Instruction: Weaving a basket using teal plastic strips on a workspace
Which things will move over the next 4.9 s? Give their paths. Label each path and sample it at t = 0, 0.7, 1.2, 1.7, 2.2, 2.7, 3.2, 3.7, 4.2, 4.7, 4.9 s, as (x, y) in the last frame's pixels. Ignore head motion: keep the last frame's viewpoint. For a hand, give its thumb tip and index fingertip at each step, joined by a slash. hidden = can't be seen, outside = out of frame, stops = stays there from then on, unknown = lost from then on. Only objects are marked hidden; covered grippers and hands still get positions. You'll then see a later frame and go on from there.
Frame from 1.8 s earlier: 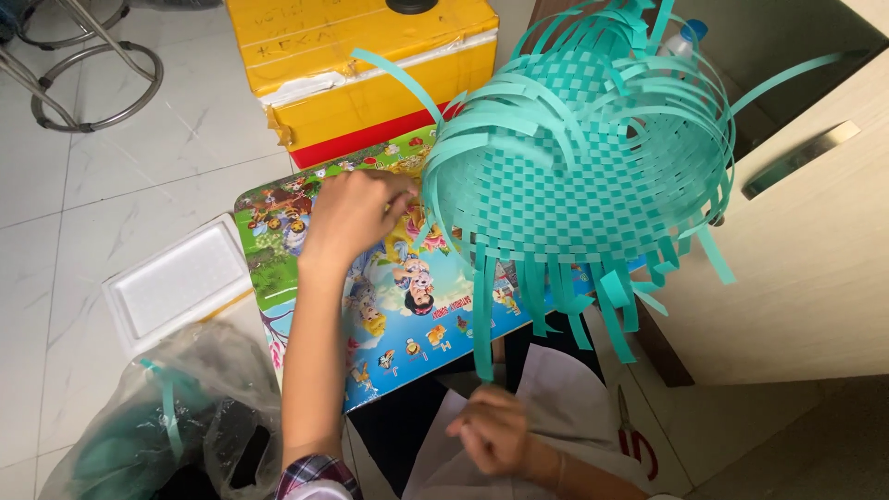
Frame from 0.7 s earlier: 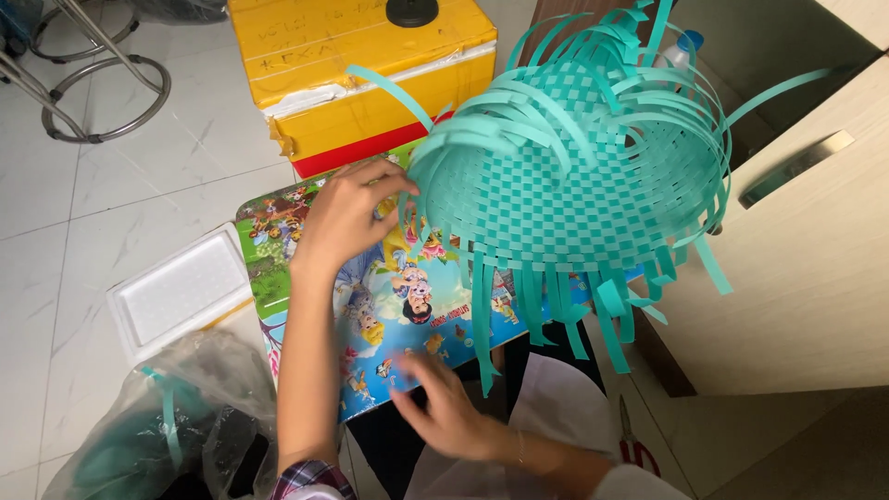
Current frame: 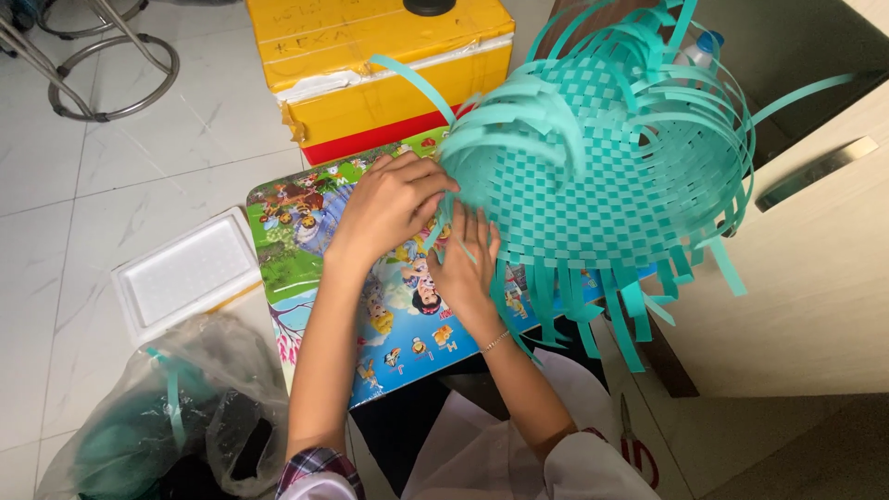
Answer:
teal woven plastic basket: (594, 174) (600, 175) (592, 179) (590, 180) (603, 177) (583, 171) (510, 206) (494, 226) (496, 235) (491, 236) (481, 237)
left hand: (436, 195)/(446, 191) (447, 204)/(455, 201) (427, 215)/(438, 213) (395, 208)/(396, 203) (464, 165)/(462, 155) (456, 193)/(487, 155) (489, 283)/(512, 234) (474, 308)/(495, 271) (476, 296)/(494, 291) (479, 333)/(479, 325) (480, 321)/(482, 321)
right hand: (433, 255)/(456, 202) (460, 224)/(460, 230) (457, 250)/(456, 231) (459, 279)/(451, 240) (487, 205)/(486, 186) (514, 223)/(503, 210) (575, 270)/(559, 262) (578, 325)/(555, 305) (589, 338)/(564, 320) (595, 340)/(581, 305) (733, 427)/(781, 435)

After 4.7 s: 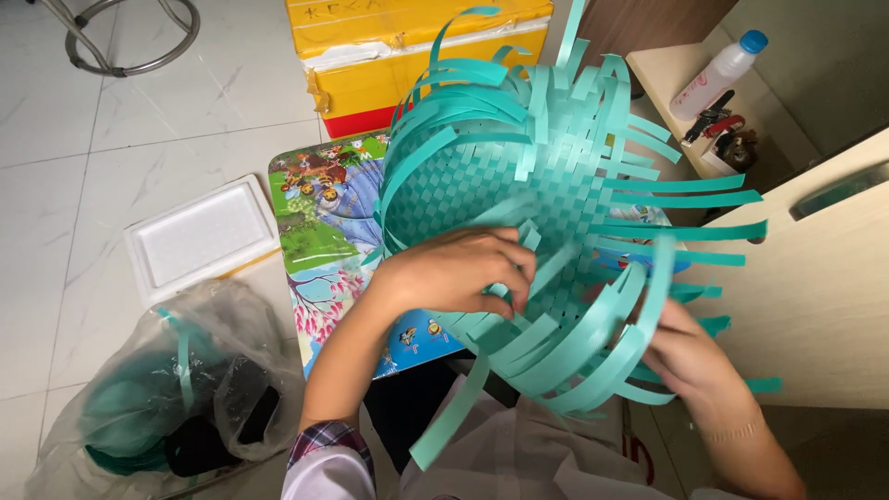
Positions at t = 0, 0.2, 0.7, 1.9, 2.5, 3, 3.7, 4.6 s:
teal woven plastic basket: (521, 222) (514, 221) (505, 200) (532, 188) (530, 189) stops
left hand: (508, 318)/(509, 311) (508, 306)/(511, 307) (512, 280)/(511, 280) (551, 259)/(523, 256) (548, 265)/(535, 249) (553, 266)/(546, 248) (551, 273)/(560, 247) (559, 247)/(544, 239)
right hand: (621, 335)/(610, 299) (764, 432)/(816, 443) (527, 307)/(552, 283) (571, 266)/(581, 273) (560, 271)/(569, 273) (567, 275)/(574, 265) (571, 270)/(594, 264) (581, 295)/(589, 285)

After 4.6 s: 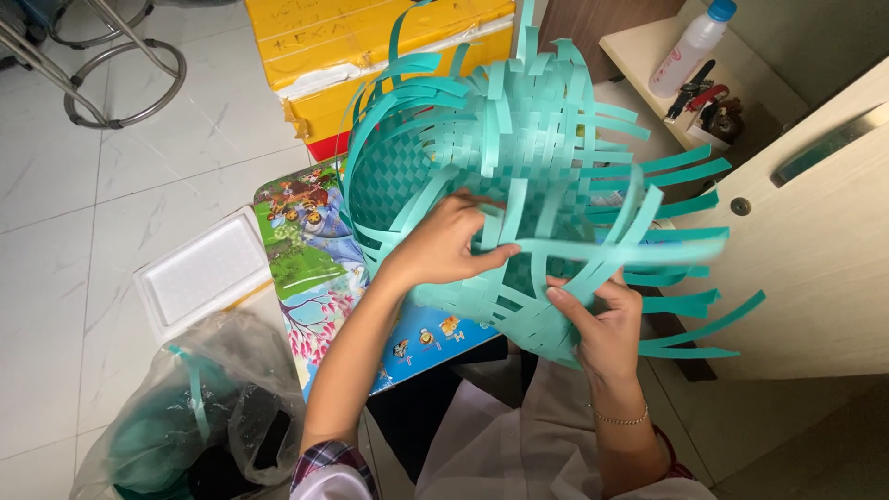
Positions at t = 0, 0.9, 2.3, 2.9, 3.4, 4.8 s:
left hand: (514, 249)/(500, 242) (506, 245)/(489, 242) (538, 282)/(528, 260) (540, 277)/(539, 266) (535, 272)/(544, 255) (540, 265)/(523, 267)
right hand: (549, 293)/(556, 282) (540, 294)/(561, 287) (560, 281)/(571, 250) (589, 288)/(693, 253) (569, 295)/(592, 280) (560, 310)/(569, 298)

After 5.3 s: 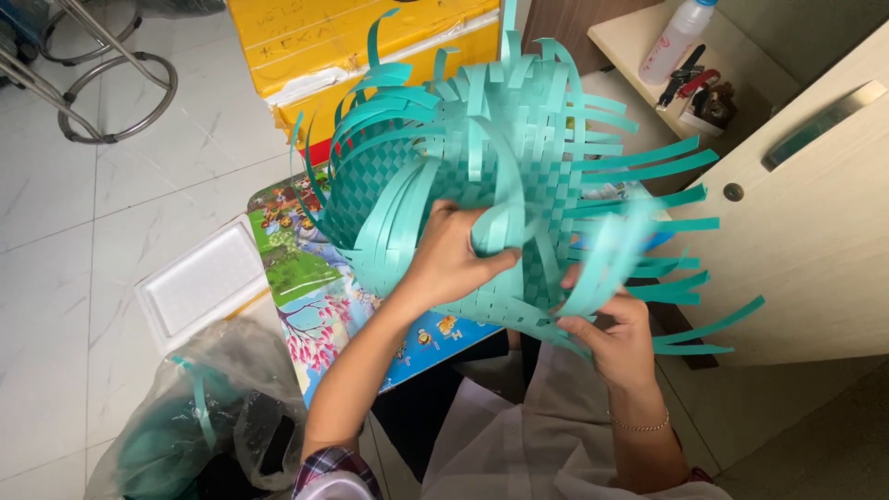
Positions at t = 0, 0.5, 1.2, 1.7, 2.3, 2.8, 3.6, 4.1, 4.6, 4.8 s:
left hand: (517, 250)/(495, 254) (545, 290)/(497, 277) (546, 279)/(536, 265) (548, 284)/(513, 279) (522, 259)/(464, 262) (514, 237)/(465, 227) (518, 238)/(492, 226) (521, 255)/(483, 256) (522, 248)/(469, 256) (514, 241)/(465, 248)
right hand: (553, 316)/(561, 302) (545, 301)/(549, 292) (576, 292)/(548, 274) (551, 299)/(552, 271) (593, 268)/(631, 217) (565, 303)/(565, 273) (581, 282)/(557, 280) (549, 284)/(543, 268) (567, 294)/(555, 269) (557, 296)/(559, 260)

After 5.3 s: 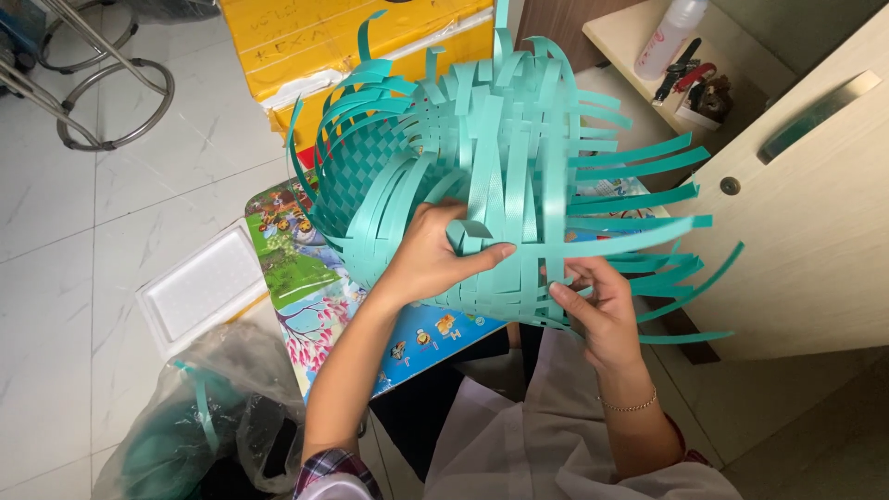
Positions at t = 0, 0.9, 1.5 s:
left hand: (509, 247)/(471, 251) (509, 240)/(451, 252) (511, 256)/(452, 248)
right hand: (551, 283)/(556, 264) (555, 284)/(547, 276) (589, 247)/(550, 226)

